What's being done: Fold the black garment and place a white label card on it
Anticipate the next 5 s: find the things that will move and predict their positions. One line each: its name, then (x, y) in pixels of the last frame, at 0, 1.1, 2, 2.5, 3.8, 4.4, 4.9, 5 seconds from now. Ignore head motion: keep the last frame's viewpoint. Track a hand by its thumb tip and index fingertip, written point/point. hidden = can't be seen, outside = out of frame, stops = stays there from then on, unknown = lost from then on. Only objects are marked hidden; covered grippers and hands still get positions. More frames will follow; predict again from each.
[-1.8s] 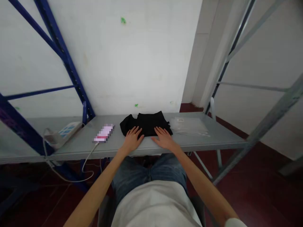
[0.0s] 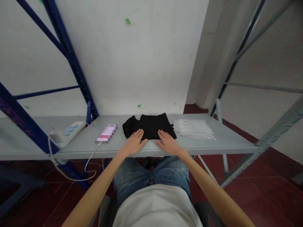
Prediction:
left hand: (147, 140)/(144, 132) (146, 136)/(142, 127) (139, 127)/(136, 122) (143, 114)/(143, 111) (132, 118)/(130, 118) (136, 130)/(139, 127) (130, 136)/(131, 136) (129, 136)/(131, 135)
right hand: (156, 141)/(157, 132) (158, 136)/(159, 127) (159, 131)/(162, 125) (166, 116)/(165, 111) (156, 125)/(151, 120) (154, 136)/(151, 131) (173, 138)/(169, 139) (173, 137)/(169, 139)

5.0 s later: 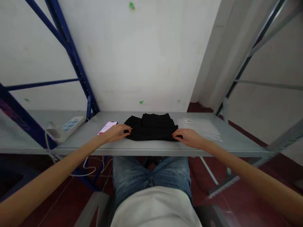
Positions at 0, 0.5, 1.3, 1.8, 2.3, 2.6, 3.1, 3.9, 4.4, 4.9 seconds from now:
black garment: (152, 131) (151, 129) (155, 130) (156, 129) (156, 130) (157, 129) (157, 130) (141, 130) (149, 119) (161, 123)
left hand: (129, 134)/(131, 133) (132, 118)/(130, 119) (132, 123)/(126, 125) (131, 120)/(125, 121) unknown
right hand: (176, 138)/(171, 139) (171, 117)/(170, 118) (131, 127)/(137, 120) (132, 128)/(139, 118) (133, 129)/(142, 121) (134, 130)/(143, 121) (161, 125)/(162, 118) (140, 122)/(141, 119) (146, 113)/(148, 115) (163, 117)/(164, 116)

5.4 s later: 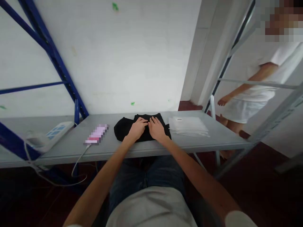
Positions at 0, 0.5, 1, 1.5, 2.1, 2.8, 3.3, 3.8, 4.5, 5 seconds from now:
black garment: (147, 129) (145, 128) (147, 116) (148, 114) (145, 129) (145, 129) (145, 129) (145, 129) (145, 129) (152, 128)
translucent plastic bag with white label: (188, 125) (188, 125) (188, 125) (182, 120) (149, 122) (146, 123) (146, 124) (144, 125) (137, 120) (142, 124)
left hand: (143, 128)/(149, 126) (141, 130)/(147, 126) (148, 133)/(149, 124) (146, 129)/(146, 119) (137, 133)/(139, 133) (138, 134)/(139, 133) (140, 133)/(140, 135) (139, 131)/(137, 134) (137, 130)/(136, 128) (132, 129)/(136, 127)
right hand: (149, 124)/(150, 119) (148, 126)/(149, 121) (179, 126)/(177, 124) (175, 117)/(172, 117) (142, 132)/(140, 131) (159, 127)/(155, 127) (156, 131)/(151, 128) (146, 136)/(143, 137) (138, 131)/(135, 124) (153, 124)/(160, 123)

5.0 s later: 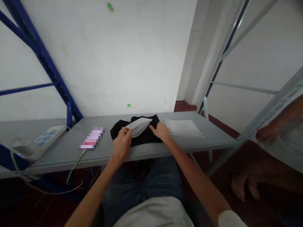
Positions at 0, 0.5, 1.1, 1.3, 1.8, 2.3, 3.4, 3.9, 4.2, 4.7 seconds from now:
black garment: (150, 132) (149, 131) (150, 130) (147, 131) (148, 133) (141, 133) (144, 130) (145, 129) (146, 129) (147, 127)
translucent plastic bag with white label: (139, 126) (137, 125) (136, 125) (136, 124) (141, 125) (141, 126) (144, 126) (140, 125) (141, 125) (145, 126)
left hand: (130, 133)/(133, 131) (132, 133)/(134, 127) (135, 136)/(138, 127) (136, 136)/(138, 126) (139, 139)/(145, 129) (132, 137)/(137, 128) (140, 131)/(142, 125) (152, 131)/(152, 131) (151, 130)/(152, 129) (144, 131)/(146, 133)
right hand: (150, 126)/(157, 126) (147, 128)/(152, 127) (155, 129)/(158, 128) (150, 132)/(155, 129) (147, 133)/(148, 130) (144, 137)/(146, 133) (154, 132)/(152, 127) (155, 130)/(154, 129) (155, 130)/(154, 129) (159, 130)/(157, 132)

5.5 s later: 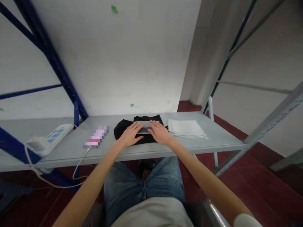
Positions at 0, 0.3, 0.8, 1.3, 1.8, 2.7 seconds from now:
left hand: (142, 136)/(144, 126) (142, 136)/(144, 127) (143, 134)/(144, 125) (141, 144)/(141, 135) stops
right hand: (149, 130)/(148, 123) (146, 137)/(147, 127) (150, 134)/(149, 125) (150, 143)/(152, 133) stops

